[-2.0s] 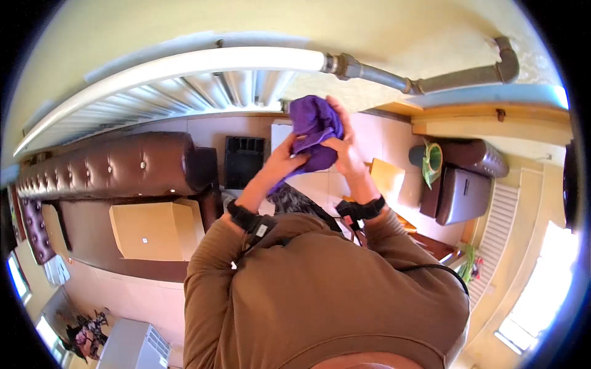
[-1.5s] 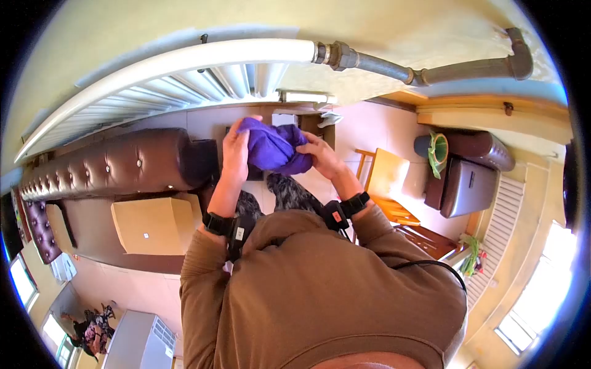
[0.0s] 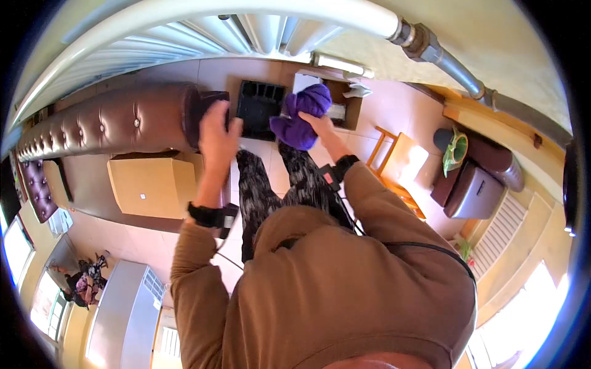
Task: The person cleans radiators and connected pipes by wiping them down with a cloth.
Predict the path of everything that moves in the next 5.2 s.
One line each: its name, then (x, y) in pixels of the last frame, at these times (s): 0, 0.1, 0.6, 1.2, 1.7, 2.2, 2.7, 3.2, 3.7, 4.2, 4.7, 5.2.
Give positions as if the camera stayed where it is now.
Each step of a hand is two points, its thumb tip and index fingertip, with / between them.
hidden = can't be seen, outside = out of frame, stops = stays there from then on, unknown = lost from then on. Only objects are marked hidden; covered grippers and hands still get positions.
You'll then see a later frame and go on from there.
purple cleaning cloth: (301, 116) (320, 109) (346, 91) (325, 72) (350, 83) (338, 75) (325, 74) (351, 81) (355, 76) (304, 70) (299, 76) (232, 83)
left hand: (235, 120)/(226, 105) (196, 104)/(188, 87) (185, 97)/(183, 83) (181, 96)/(182, 83) stops
right hand: (302, 111)/(308, 110) (314, 118)/(329, 107) (354, 99)/(359, 76) (327, 84)/(326, 62) (351, 94)/(347, 76) (344, 86)/(335, 71) (327, 83)/(321, 68) (347, 87)/(343, 73) (355, 90)/(350, 77) (308, 67)/(319, 55) (305, 66)/(311, 63) (237, 73)/(247, 65)

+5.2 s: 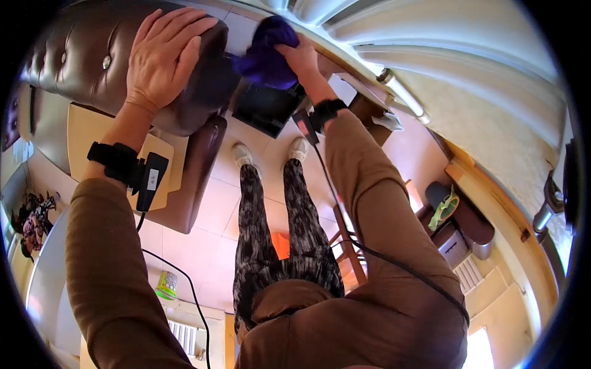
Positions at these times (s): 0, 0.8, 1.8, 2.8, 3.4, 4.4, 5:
purple cleaning cloth: (270, 54) (256, 6) outside (326, 61) (367, 94) (360, 187) (387, 204)
left hand: (194, 37)/(213, 15) (179, 39)/(196, 17) (177, 36)/(193, 14) (191, 34)/(208, 16) (190, 35)/(208, 16) (229, 137)/(244, 87) unknown
right hand: (285, 44)/(300, 40) outside (212, 8)/(218, 1) (334, 74)/(345, 57) (361, 91)/(380, 84) (378, 183)/(371, 179) (412, 204)/(402, 191)

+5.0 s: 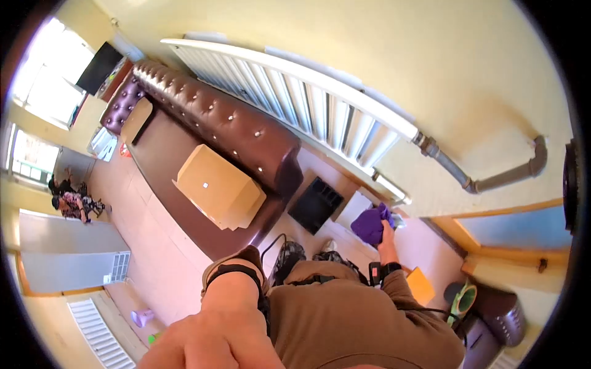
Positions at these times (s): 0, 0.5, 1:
purple cleaning cloth: (371, 224) (368, 225) (349, 210)
right hand: (384, 219)/(380, 218) (379, 219)/(377, 220) (346, 203)/(349, 201)

